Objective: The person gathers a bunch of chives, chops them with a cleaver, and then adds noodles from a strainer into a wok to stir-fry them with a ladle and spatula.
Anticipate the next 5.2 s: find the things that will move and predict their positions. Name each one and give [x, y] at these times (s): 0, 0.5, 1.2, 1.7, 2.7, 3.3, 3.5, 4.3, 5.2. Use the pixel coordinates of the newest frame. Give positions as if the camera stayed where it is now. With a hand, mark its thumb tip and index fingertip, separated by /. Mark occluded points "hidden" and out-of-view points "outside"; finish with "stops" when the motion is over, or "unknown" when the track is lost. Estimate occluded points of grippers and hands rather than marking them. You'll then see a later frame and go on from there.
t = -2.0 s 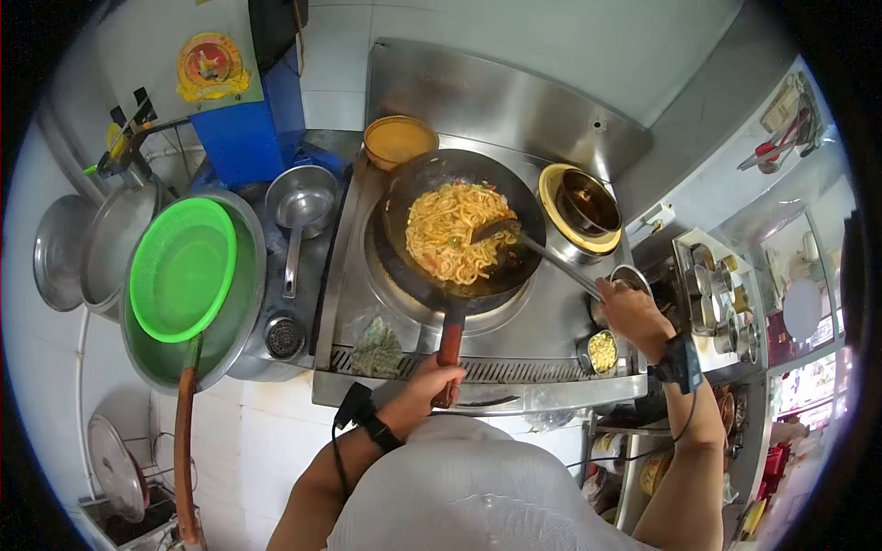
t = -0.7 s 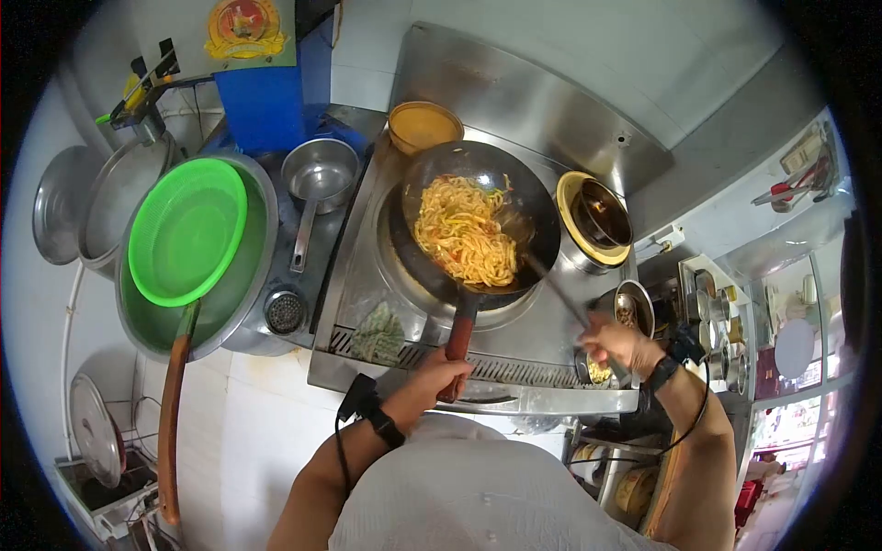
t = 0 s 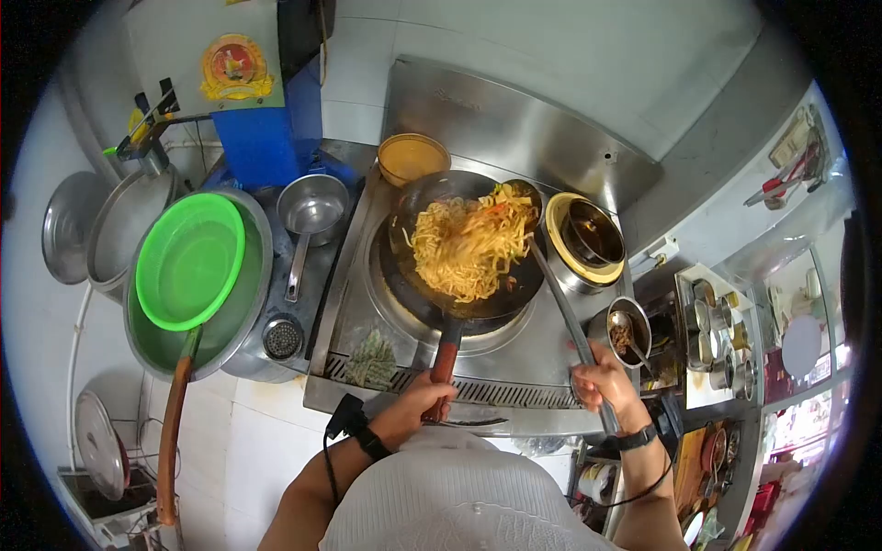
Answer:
black wok with wooden handle: [466, 245] [465, 244] [463, 247] [459, 245] [460, 246] [463, 248] [464, 246] [510, 298] [510, 296]
long-handled steel ladle: [554, 287] [496, 305] [552, 274] [506, 327] [533, 258] [551, 305] [549, 299] [613, 365] [613, 359]
left hand: [455, 392]/[450, 383] [456, 392]/[451, 381] [455, 391]/[449, 384] [456, 391]/[451, 381] [456, 390]/[450, 385] [456, 392]/[452, 383] [455, 387]/[454, 378] [504, 436]/[501, 450] [510, 432]/[506, 432]
right hand: [579, 371]/[571, 348] [516, 339]/[505, 331] [592, 374]/[584, 347] [543, 365]/[530, 363] [559, 308]/[557, 297] [625, 382]/[615, 343] [580, 399]/[584, 366] [616, 470]/[612, 442] [622, 467]/[613, 439]

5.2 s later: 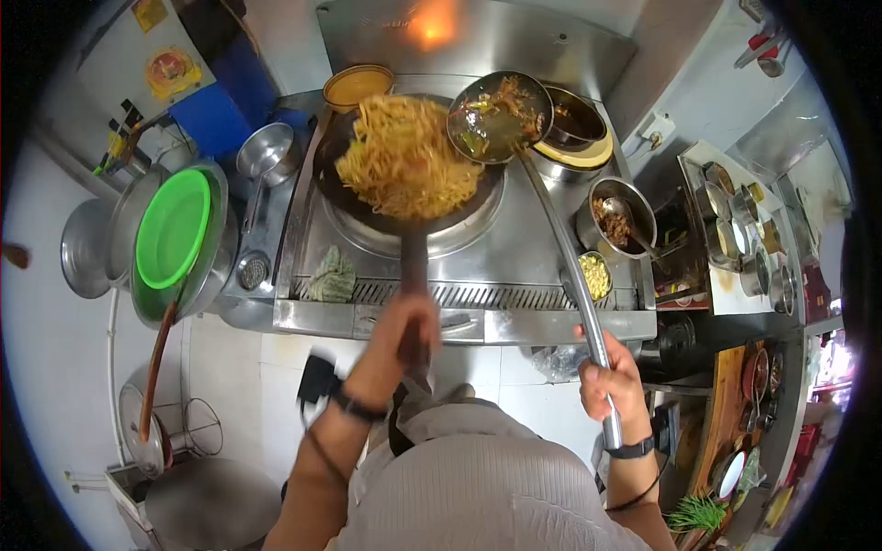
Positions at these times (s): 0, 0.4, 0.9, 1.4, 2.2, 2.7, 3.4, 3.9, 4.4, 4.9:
black wok with wooden handle: [409, 165] [407, 171] [407, 168] [402, 157] [408, 148] stops
long-handled steel ladle: [549, 214] [545, 222] [559, 226] [546, 234] [531, 227] [517, 206] [489, 175] [410, 192] [453, 152] [401, 132]
left hand: [431, 321]/[428, 322] [437, 338]/[432, 333] [443, 316]/[440, 310] [442, 287]/[438, 284] [407, 184]/[397, 174] [242, 192]/[358, 236] [374, 277]/[382, 281] [442, 290]/[441, 282] stops
right hand: [590, 373]/[577, 332] [588, 379]/[576, 339] [594, 391]/[585, 350] [584, 395]/[577, 353] [527, 382]/[535, 344] [510, 358]/[520, 321] [501, 247]/[508, 229] [432, 218]/[428, 221] [504, 220]/[499, 201] [456, 164]/[442, 143]

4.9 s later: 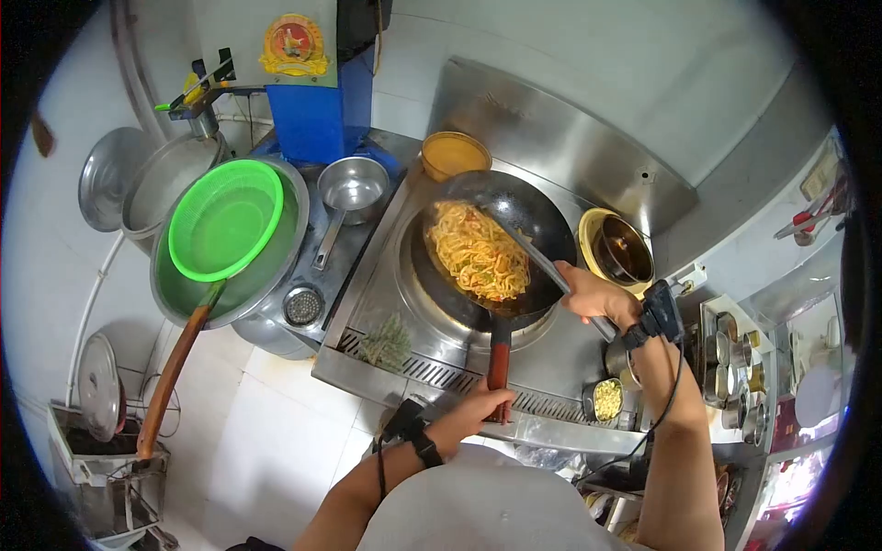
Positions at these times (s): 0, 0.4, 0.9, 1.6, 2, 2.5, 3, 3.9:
long-handled steel ladle: [531, 252] [579, 302] [588, 287] [533, 264] [594, 316] [608, 279] [517, 310] [589, 275]
left hand: [514, 394]/[507, 390] [515, 393]/[509, 389] [515, 392]/[509, 391] [513, 394]/[508, 391] [512, 393]/[506, 389] [511, 393]/[504, 391] [493, 397]/[487, 388] [488, 395]/[484, 388]
right hand: [572, 303]/[560, 275] [657, 361]/[643, 333] [629, 346]/[627, 315] [585, 309]/[573, 276] [661, 374]/[654, 347] [623, 332]/[626, 322] [530, 341]/[523, 339] [603, 337]/[600, 324]

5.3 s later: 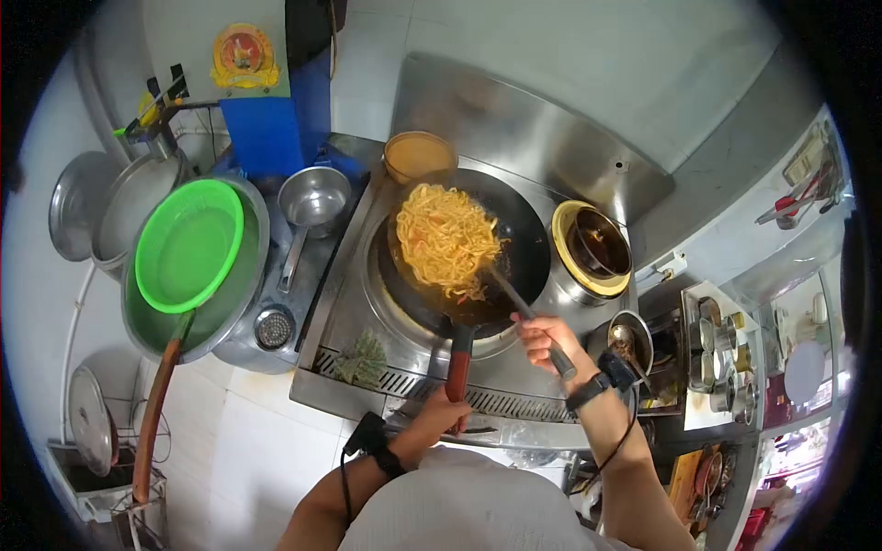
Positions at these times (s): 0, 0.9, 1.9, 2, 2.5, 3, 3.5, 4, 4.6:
long-handled steel ladle: [513, 296] [553, 309] [544, 317] [547, 316] [489, 291] [545, 345] [559, 292] [519, 307] [513, 337]
left hand: [469, 407]/[463, 399] [478, 285]/[468, 260] [488, 412]/[525, 408] [471, 388]/[491, 379] [470, 400]/[465, 384] [471, 402]/[465, 389] stops
right hand: [531, 323]/[521, 317] [559, 398]/[556, 375] [551, 403]/[548, 384] [551, 389]/[549, 372] [538, 357]/[532, 321] [599, 408]/[599, 375] [564, 333]/[563, 328] [530, 353]/[525, 343] [528, 370]/[519, 371]

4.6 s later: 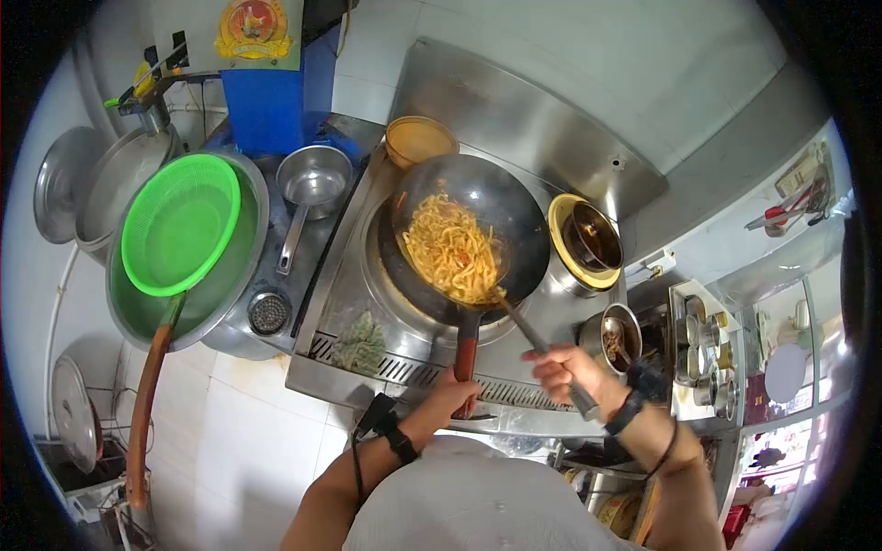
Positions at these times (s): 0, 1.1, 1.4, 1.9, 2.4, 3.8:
black wok with wooden handle: [469, 234] [475, 238] [489, 242] [491, 244] [489, 237] [477, 232]
long-handled steel ladle: [521, 324] [509, 286] [511, 294] [513, 328] stops
left hand: [480, 387]/[473, 380] [472, 390]/[465, 381] [477, 389]/[471, 377] [473, 389]/[466, 374] [469, 384]/[463, 380] [459, 380]/[454, 369]
right hand: [539, 356]/[530, 357] [557, 342]/[554, 322] [536, 360]/[535, 364] [674, 392]/[673, 392] [693, 353]/[688, 356] [710, 383]/[709, 382]

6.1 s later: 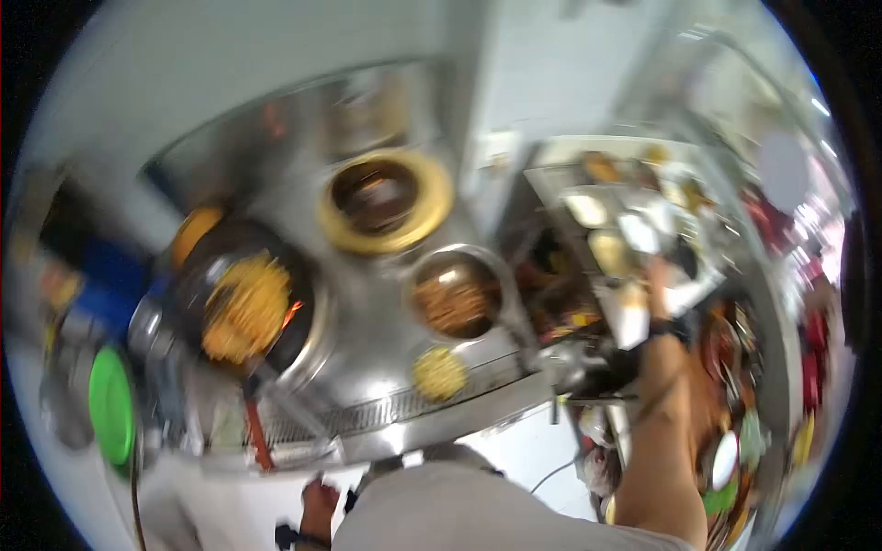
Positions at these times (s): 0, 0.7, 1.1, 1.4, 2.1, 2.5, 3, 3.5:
black wok with wooden handle: [241, 300] [241, 300] [240, 297] [230, 306] [241, 301] [225, 334] [244, 379] [235, 352]
long-handled steel ladle: [283, 402] [188, 372] [159, 382] [139, 425] [163, 380] [158, 488] [205, 544] outside
left hand: [321, 477]/[323, 482] [252, 461]/[252, 454] [259, 444]/[267, 431] [247, 450]/[250, 445] [255, 436]/[260, 422] [256, 493]/[253, 494] [283, 532]/[282, 538] [273, 512]/[274, 525]
right hand: [648, 255]/[641, 262] [293, 398]/[292, 373] [258, 389]/[267, 387] [230, 423]/[234, 424] [283, 424]/[283, 401] [310, 505]/[304, 485] outside/[359, 531] outside/[380, 543]

